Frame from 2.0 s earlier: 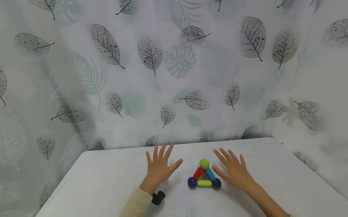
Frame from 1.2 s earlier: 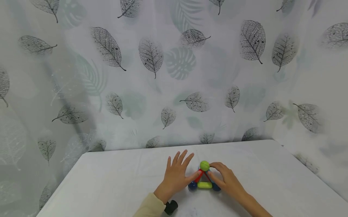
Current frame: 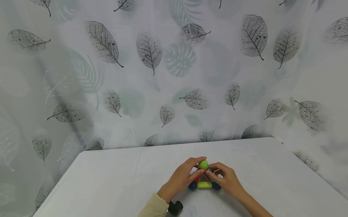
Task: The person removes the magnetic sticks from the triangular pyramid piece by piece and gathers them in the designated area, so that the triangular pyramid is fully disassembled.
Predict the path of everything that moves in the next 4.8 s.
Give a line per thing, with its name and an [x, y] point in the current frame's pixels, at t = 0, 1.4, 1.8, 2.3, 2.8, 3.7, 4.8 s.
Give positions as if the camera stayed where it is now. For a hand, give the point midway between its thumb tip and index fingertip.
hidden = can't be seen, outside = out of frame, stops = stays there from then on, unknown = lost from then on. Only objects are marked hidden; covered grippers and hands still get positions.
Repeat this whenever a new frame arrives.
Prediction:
green magnetic ball: [203, 165] [181, 162] [180, 165] hidden hidden hidden [180, 167]
red magnetic stick: [197, 178] [187, 173] [186, 175] stops
light blue magnetic stick: [210, 172] [210, 171] [211, 172] [211, 172] [214, 174] [226, 177] [229, 182]
left hand: [206, 165] [184, 162] [183, 166] [197, 172] [197, 175] [196, 173] [185, 164]
right hand: [208, 171] [209, 170] [209, 170] [209, 170] [213, 169] [229, 175] [227, 182]

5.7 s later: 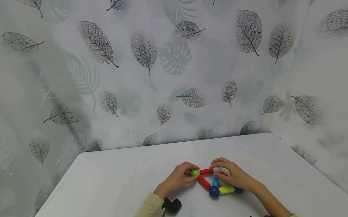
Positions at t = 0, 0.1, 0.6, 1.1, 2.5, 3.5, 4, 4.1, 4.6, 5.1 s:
green magnetic ball: [195, 173] [198, 175] [203, 178] [203, 178] [200, 181] [198, 182] [198, 179] [197, 178] [182, 173] [166, 172]
red magnetic stick: [207, 172] [209, 173] [214, 176] [213, 176] [209, 174] [212, 171] stops
red magnetic stick: [204, 183] [207, 184] [213, 188] [212, 188] [212, 191] [209, 186] stops
light blue magnetic stick: [246, 185] [248, 186] [261, 190] [260, 189] [260, 187] [257, 181] stops
triangular base of magnetic sticks and balls: [222, 186] [225, 187] [230, 193] [230, 193] [231, 193] [234, 181] stops
left hand: [200, 174] [202, 176] [207, 180] [207, 179] [205, 182] [204, 184] [202, 181] [201, 180] [186, 175] [171, 173]
right hand: [214, 172] [213, 173] [209, 177] [208, 177] [209, 183] [205, 187] stops

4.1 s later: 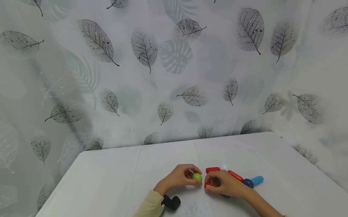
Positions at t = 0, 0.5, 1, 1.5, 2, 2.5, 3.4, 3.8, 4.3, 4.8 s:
green magnetic ball: [197, 177] [182, 172] [167, 171] [149, 170] [131, 168] [129, 168] stops
red magnetic stick: [213, 169] [213, 169] [213, 169] [213, 169] [213, 169] [213, 169] [213, 169] [213, 169] [208, 174] [200, 179]
red magnetic stick: [211, 186] [210, 186] [210, 186] [210, 186] [210, 186] [212, 187] [212, 187] [212, 187] [207, 194] [200, 200]
light blue magnetic stick: [257, 180] [257, 180] [257, 180] [257, 180] [257, 180] [257, 180] [257, 180] [255, 181] [252, 182] [249, 183]
triangular base of magnetic sticks and balls: [234, 179] [234, 179] [234, 179] [234, 179] [234, 179] [234, 179] [234, 179] [232, 184] [227, 187] [220, 192]
left hand: [202, 179] [187, 174] [171, 171] [153, 170] [136, 167] [133, 168] [138, 163] [149, 167] [161, 174] [170, 177]
right hand: [207, 187] [207, 187] [207, 187] [207, 187] [207, 187] [206, 185] [217, 171] [223, 170] [220, 173] [210, 176]

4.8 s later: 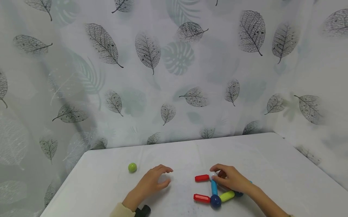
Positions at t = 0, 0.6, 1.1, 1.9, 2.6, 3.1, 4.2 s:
red magnetic stick: [202, 178] [197, 182] [192, 187] [193, 189] [182, 180] [167, 172] [153, 165]
red magnetic stick: [202, 199] [196, 204] [192, 212] [195, 215] stops
light blue magnetic stick: [250, 182] hidden hidden [239, 187] stops
triangular base of magnetic sticks and balls: [222, 191] [217, 195] [213, 199] stops
left hand: [172, 176] [185, 180] [195, 186] [197, 189] [187, 182] [172, 174] [157, 168]
right hand: [212, 176] [207, 179] [203, 183] stops

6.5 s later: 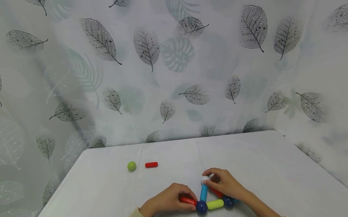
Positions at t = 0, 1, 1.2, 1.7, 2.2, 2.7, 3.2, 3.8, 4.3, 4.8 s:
red magnetic stick: [189, 201] [188, 200] [186, 194] [178, 188] [161, 180] [152, 176] stops
light blue magnetic stick: [240, 191] [240, 191] [240, 191] [240, 191] [240, 191] [240, 191] [240, 191] [240, 191] [227, 188] [216, 184]
left hand: [198, 204] [198, 203] [196, 198] [187, 190] [169, 181] [159, 177] [157, 176] [161, 173] [172, 179] [192, 197]
right hand: [204, 179] [205, 179] [205, 179] [204, 179] [205, 179] [205, 180] [205, 180] [213, 186] [209, 192] [206, 190]

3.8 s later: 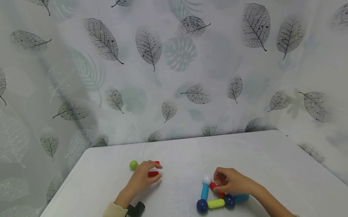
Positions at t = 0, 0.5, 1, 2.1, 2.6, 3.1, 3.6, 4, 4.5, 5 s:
light blue magnetic stick: [241, 198] [230, 190] [220, 182] [211, 178] [202, 185] [199, 188] [188, 197] [187, 198] [182, 199] [160, 191]
triangular base of magnetic sticks and balls: [213, 197] [211, 200] [210, 200] [216, 204] [226, 205] [225, 204] [214, 206] stops
left hand: [162, 172] [174, 178] [194, 197] [195, 200] [194, 199] [194, 196] [195, 199] [195, 200] [189, 200] [166, 192]
right hand: [215, 186] [210, 192] [208, 189] [217, 188] [214, 190] [211, 190] [201, 196] stops

